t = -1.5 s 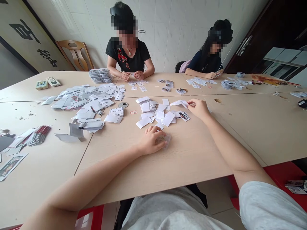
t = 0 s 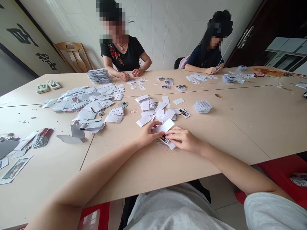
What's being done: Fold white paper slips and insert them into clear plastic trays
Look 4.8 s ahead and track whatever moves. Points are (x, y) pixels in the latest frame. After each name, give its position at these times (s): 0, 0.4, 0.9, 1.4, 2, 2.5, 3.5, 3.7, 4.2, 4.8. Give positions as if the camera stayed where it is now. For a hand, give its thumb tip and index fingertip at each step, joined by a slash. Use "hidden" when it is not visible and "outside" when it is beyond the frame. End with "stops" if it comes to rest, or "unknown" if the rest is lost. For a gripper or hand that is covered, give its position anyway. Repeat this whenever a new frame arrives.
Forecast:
black printed picture sticker: (165, 137) (164, 136) (164, 129) (164, 126) (169, 125) (171, 127) (176, 126) (177, 125) (180, 121) (181, 120)
white-bordered picture slip: hidden hidden hidden hidden hidden (168, 138) (166, 143) (166, 142) (167, 141) (131, 113)
plain white paper slip: (166, 126) (161, 123) (141, 114) stops
left hand: (164, 132)/(162, 125) (160, 126)/(157, 128) (148, 119)/(140, 112) (160, 127)/(157, 126) (159, 134)/(161, 134) (163, 140)/(171, 137) (165, 143)/(169, 141) (165, 143)/(169, 141) (165, 144)/(169, 142) (138, 115)/(125, 107)
right hand: (172, 140)/(164, 139) (172, 141)/(165, 140) (174, 137)/(167, 135) (174, 136)/(167, 134) (174, 130)/(177, 116) (174, 130)/(174, 128) (172, 131)/(170, 128) (173, 129)/(171, 127) (177, 125)/(175, 123) (177, 124)/(174, 122)

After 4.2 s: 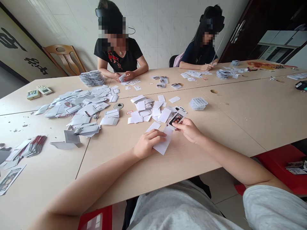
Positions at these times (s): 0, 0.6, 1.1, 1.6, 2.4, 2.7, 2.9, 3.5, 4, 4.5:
black printed picture sticker: (176, 119) (177, 119) (163, 133) (159, 132) (159, 131) (159, 131) (159, 131) (157, 128) (152, 124) (144, 120)
white-bordered picture slip: (163, 141) (126, 114) stops
white-bordered picture slip: hidden hidden (175, 142) (175, 143) (175, 137) (175, 136) (175, 135) (175, 135) (173, 133) (194, 104)
left hand: (162, 144)/(166, 142) (134, 116)/(120, 109) (168, 148)/(162, 133) (159, 132)/(159, 134) (156, 131)/(157, 132) (156, 131)/(157, 132) (156, 131)/(156, 132) (156, 129)/(157, 130) (152, 124)/(152, 125) (149, 122)/(143, 114)
right hand: (173, 124)/(172, 122) (173, 123)/(170, 122) (171, 143)/(166, 140) (171, 140)/(166, 139) (170, 138)/(165, 136) (170, 137)/(166, 136) (170, 137)/(166, 136) (170, 136)/(166, 135) (169, 136)/(165, 134) (192, 108)/(194, 103)

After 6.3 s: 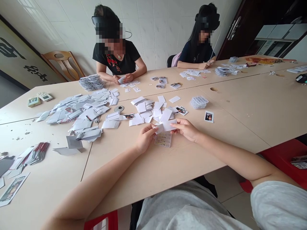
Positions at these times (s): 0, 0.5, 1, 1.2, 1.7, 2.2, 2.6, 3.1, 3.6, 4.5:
clear plastic compartment tray: (164, 139) (164, 139) (164, 139) (164, 139) (164, 139) (164, 139) (168, 140) (171, 143) (170, 144) (166, 138)
black printed picture sticker: (159, 129) (157, 129) (155, 126) (157, 127) (164, 132) (176, 114) (176, 113) (176, 114) (171, 122) (158, 127)
white backing paper slip: (170, 125) (169, 125) (184, 118) (189, 120) stops
left hand: (158, 128)/(155, 132) (156, 128)/(150, 131) (155, 126)/(152, 127) (156, 126)/(155, 125) (165, 139)/(166, 133) (169, 147)/(165, 124) (164, 149)/(172, 132) (163, 148)/(170, 149) (167, 150)/(172, 142) (158, 130)/(159, 133)
right hand: (171, 126)/(169, 125) (171, 126)/(169, 124) (184, 115)/(184, 111) (184, 113)/(187, 105) (167, 144)/(164, 140) (173, 130)/(169, 119) (172, 129)/(170, 118) (173, 128)/(169, 118) (179, 129)/(165, 127) (169, 130)/(162, 122)

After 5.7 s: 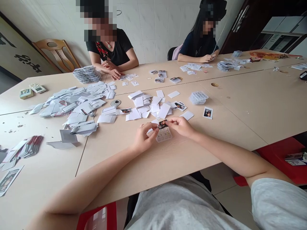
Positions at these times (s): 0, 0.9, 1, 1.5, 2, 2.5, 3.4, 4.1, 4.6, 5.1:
left hand: (158, 129)/(159, 129) (163, 139)/(157, 126) (164, 139)/(157, 125) (161, 128)/(157, 129) (155, 129)/(156, 123) (158, 125)/(154, 127) (158, 124)/(155, 128) stops
right hand: (166, 122)/(164, 126) (165, 126)/(166, 130) (165, 126)/(167, 129) (164, 127)/(170, 132) (165, 125)/(170, 131) (164, 126)/(169, 132) (166, 124)/(173, 130) stops

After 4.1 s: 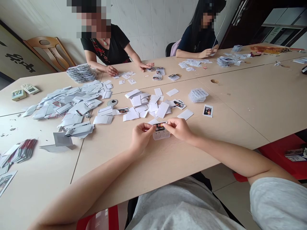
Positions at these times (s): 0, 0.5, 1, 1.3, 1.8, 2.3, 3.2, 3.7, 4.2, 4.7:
left hand: (157, 126)/(152, 130) (157, 125)/(153, 130) (157, 126)/(153, 130) (157, 126)/(153, 130) (157, 126)/(153, 130) (157, 126)/(153, 129) (158, 127)/(154, 126) (153, 122)/(159, 123) (157, 126)/(161, 128) (157, 127)/(162, 127)
right hand: (164, 125)/(173, 131) (164, 125)/(173, 130) (164, 125)/(173, 130) (164, 125)/(173, 130) (164, 125)/(173, 130) (164, 125)/(173, 130) (163, 128)/(177, 133) (166, 124)/(176, 133) (164, 123)/(163, 124) (165, 127)/(158, 125)

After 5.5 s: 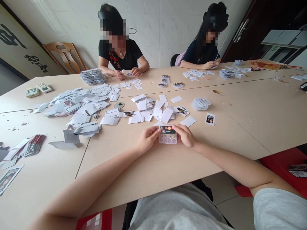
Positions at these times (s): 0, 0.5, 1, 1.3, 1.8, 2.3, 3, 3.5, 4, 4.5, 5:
clear plastic compartment tray: (167, 135) (169, 135) (168, 135) (168, 135) (168, 135) (173, 134) (199, 107) hidden hidden hidden hidden
clear plastic compartment tray: (201, 102) (201, 102) (201, 102) (201, 102) (201, 102) (201, 102) (201, 102) (202, 101) (205, 94) (190, 106) (171, 154)
left hand: (163, 130)/(167, 130) (163, 131)/(165, 132) (163, 130)/(165, 132) (163, 131)/(165, 133) (163, 130)/(165, 133) (160, 128)/(160, 126) (164, 135)/(164, 131) (165, 140)/(167, 135) (164, 139)/(165, 133) (162, 134)/(160, 125) (166, 140)/(166, 133)
right hand: (172, 125)/(164, 129) (176, 122)/(165, 130) (168, 134)/(164, 127) (167, 133)/(164, 128) (171, 126)/(166, 132) (174, 126)/(177, 128) (192, 107)/(192, 105) (196, 106)/(204, 99) (208, 95)/(207, 94) (199, 101)/(185, 109) (192, 117)/(187, 116)

